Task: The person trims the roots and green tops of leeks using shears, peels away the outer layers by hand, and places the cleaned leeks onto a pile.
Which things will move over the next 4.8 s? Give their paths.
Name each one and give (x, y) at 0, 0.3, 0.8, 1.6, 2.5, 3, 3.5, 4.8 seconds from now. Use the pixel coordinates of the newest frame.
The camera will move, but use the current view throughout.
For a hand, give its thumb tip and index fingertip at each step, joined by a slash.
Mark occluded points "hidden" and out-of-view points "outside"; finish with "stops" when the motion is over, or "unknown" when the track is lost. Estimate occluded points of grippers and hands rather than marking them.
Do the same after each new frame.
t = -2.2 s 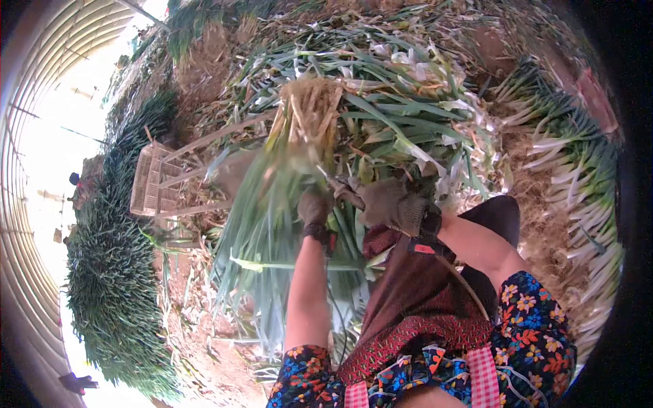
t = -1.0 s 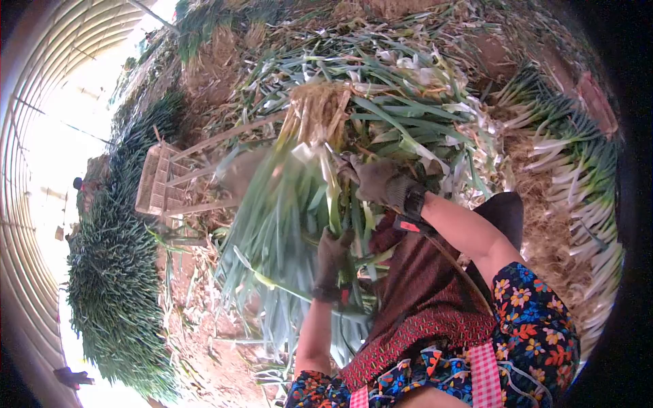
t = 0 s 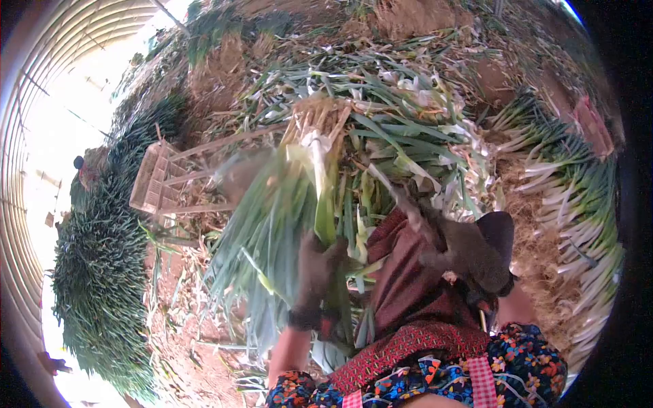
metal-tipped trimming tool with hose: (403, 201) (385, 222) (318, 200) (314, 196) (345, 189) (353, 201) (358, 203) (360, 205)
thick leek with loose white skin: (322, 189) (356, 196) (339, 186) stops
left hand: (344, 240)/(341, 230) (365, 235)/(359, 225) (283, 189)/(274, 186) (263, 147)/(265, 148) (315, 151)/(319, 155) (328, 162)/(327, 162) (342, 185)/(337, 178) (348, 200)/(342, 198)
right hand: (425, 257)/(423, 210) (404, 262)/(400, 214) (332, 227)/(326, 197) (331, 226)/(315, 194) (322, 231)/(322, 203) (323, 238)/(323, 231) (331, 252)/(334, 242) (333, 252)/(339, 237)

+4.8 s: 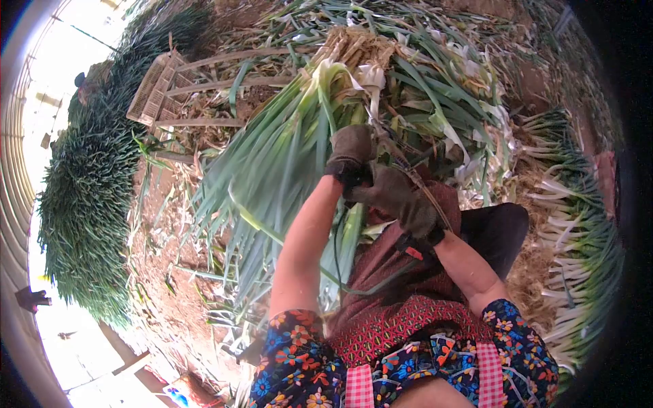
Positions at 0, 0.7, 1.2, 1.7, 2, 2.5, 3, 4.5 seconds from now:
metal-tipped trimming tool with hose: (393, 151) (394, 150) (362, 146) (363, 113) (365, 107) (351, 129) (359, 127) (456, 84)
long curved leek: hidden hidden hidden hidden (326, 114) (310, 96) (328, 118) (398, 116)
left hand: (375, 142)/(368, 138) (356, 142)/(350, 138) (376, 168)/(379, 167) (377, 131)/(382, 140) (318, 115)/(312, 117) (307, 114)/(298, 113) (331, 141)/(317, 137) (377, 139)/(368, 132)
right hand: (351, 195)/(359, 180) (404, 179)/(412, 146) (399, 197)/(400, 171) (373, 170)/(365, 140) (378, 150)/(371, 119) (368, 158)/(371, 136) (377, 159)/(381, 139) (447, 99)/(454, 78)

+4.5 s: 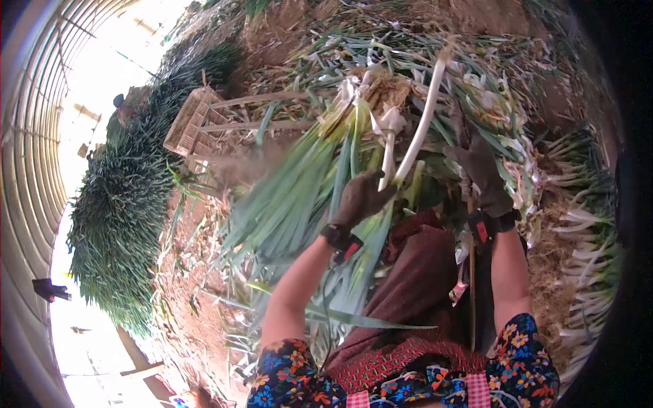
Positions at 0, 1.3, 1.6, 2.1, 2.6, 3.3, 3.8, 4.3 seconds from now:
metal-tipped trimming tool with hose: (459, 128) (382, 200) (385, 199) (388, 191) (367, 190) (408, 136) (449, 131) (406, 154)
long straight leek: hidden (349, 157) (348, 168) (348, 186) (337, 206) (348, 157) (390, 166) (390, 166)
left hand: (386, 187)/(379, 180) (347, 186)/(333, 173) (349, 195)/(332, 178) (343, 225)/(334, 208) (336, 249)/(325, 231) (342, 208)/(332, 189) (330, 161)/(326, 161) (339, 173)/(326, 169)
right hand: (449, 146)/(457, 120) (396, 238)/(401, 215) (400, 240)/(407, 217) (401, 224)/(409, 205) (380, 217)/(389, 198) (412, 179)/(407, 140) (455, 170)/(455, 135) (418, 198)/(420, 157)

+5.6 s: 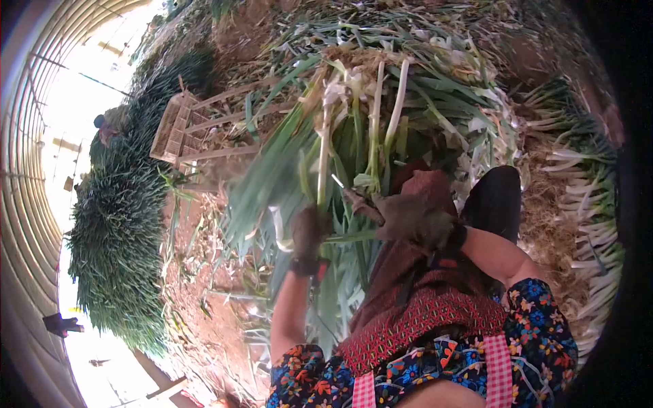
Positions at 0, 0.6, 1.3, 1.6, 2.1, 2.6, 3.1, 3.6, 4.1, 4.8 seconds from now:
metal-tipped trimming tool with hose: (355, 200) (341, 148) (420, 109) (438, 119) (412, 118) (367, 183) (363, 187) (345, 146) (337, 136) (372, 219)
long white-stemmed leek: (322, 184) (323, 189) (359, 125) (370, 127) stops
pair of leeks: hidden hidden hidden hidden (303, 120) (319, 148) (325, 163) (325, 170) (323, 173) (339, 157)
left hand: (330, 217)/(319, 213) (330, 227)/(323, 228) (351, 155)/(343, 155) (298, 123)/(286, 117) (291, 133)/(284, 130) (328, 176)/(322, 174) (328, 203)/(328, 200) (336, 211)/(325, 208) (337, 210)/(324, 207) (335, 197)/(337, 205)
right hand: (378, 230)/(379, 207) (353, 167)/(352, 150) (424, 145)/(419, 116) (442, 158)/(442, 144) (425, 155)/(420, 127) (396, 222)/(390, 184) (386, 223)/(387, 195) (349, 161)/(360, 153) (348, 155)/(341, 136) (399, 254)/(399, 220)

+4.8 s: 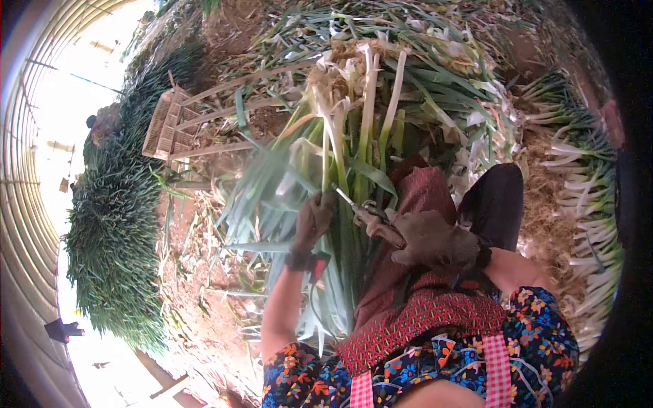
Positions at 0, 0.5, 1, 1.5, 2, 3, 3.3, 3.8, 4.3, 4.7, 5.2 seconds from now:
metal-tipped trimming tool with hose: (369, 219) (358, 218) (345, 183) (315, 173) (307, 181) (364, 180) (359, 181) (360, 193) (337, 145) (359, 230) (337, 207)
pair of leeks: (338, 153) (338, 153) (338, 153) (338, 153) (338, 153) (330, 160) (320, 157) (316, 167) (316, 174) (310, 179) (298, 180)
thin leek: (325, 173) (317, 176) (311, 185) (307, 208) (304, 218) (247, 158) stops
left hand: (330, 195)/(332, 203) (328, 201)/(318, 203) (320, 217)/(310, 219) (318, 243)/(312, 246) (314, 246)/(308, 252) (335, 177)/(322, 174) (328, 176)/(329, 176) (328, 188)/(329, 180) (327, 198)/(327, 192) (316, 206)/(317, 198) (306, 211)/(303, 201)
right hand: (397, 256)/(397, 220) (392, 254)/(386, 215) (362, 213)/(361, 182) (329, 183)/(320, 163) (328, 195)/(312, 178) (393, 216)/(392, 182) (393, 217)/(391, 182) (386, 236)/(382, 199) (353, 169)/(355, 147) (389, 259)/(383, 223) (362, 239)/(360, 210)

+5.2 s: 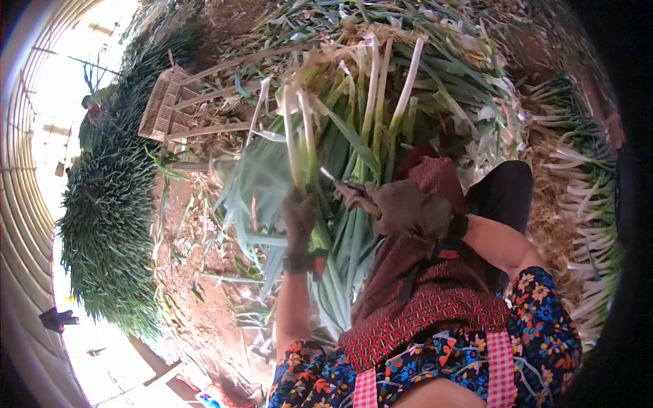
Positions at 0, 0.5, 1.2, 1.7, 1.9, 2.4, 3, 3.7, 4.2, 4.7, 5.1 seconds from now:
metal-tipped trimming tool with hose: (350, 194) (345, 185) (330, 152) (319, 117) (319, 121) (381, 123) (476, 118) (520, 163) (520, 163) hidden hidden
pair of leeks: (304, 163) (301, 160) (297, 148) (301, 139) (301, 140) (301, 110) (339, 168) (461, 213) (401, 232) (440, 223) (428, 235)
left hand: (311, 196)/(308, 186) (308, 190)/(304, 185) (311, 172)/(304, 170) (312, 162)/(303, 169) (312, 164)/(302, 168) (313, 143)/(306, 131) (337, 215)/(320, 189) (398, 250)/(386, 214) (361, 283)/(348, 249) (372, 259)/(374, 224) (376, 266)/(369, 236)
right hand: (372, 229)/(372, 198) (353, 214)/(344, 188) (342, 168)/(331, 153) (328, 135)/(316, 128) (333, 145)/(324, 130) (395, 172)/(387, 129) (445, 148)/(455, 98) (474, 48)/(470, 31) (540, 63)/(537, 59) (443, 129)/(439, 98) (504, 80)/(506, 72)

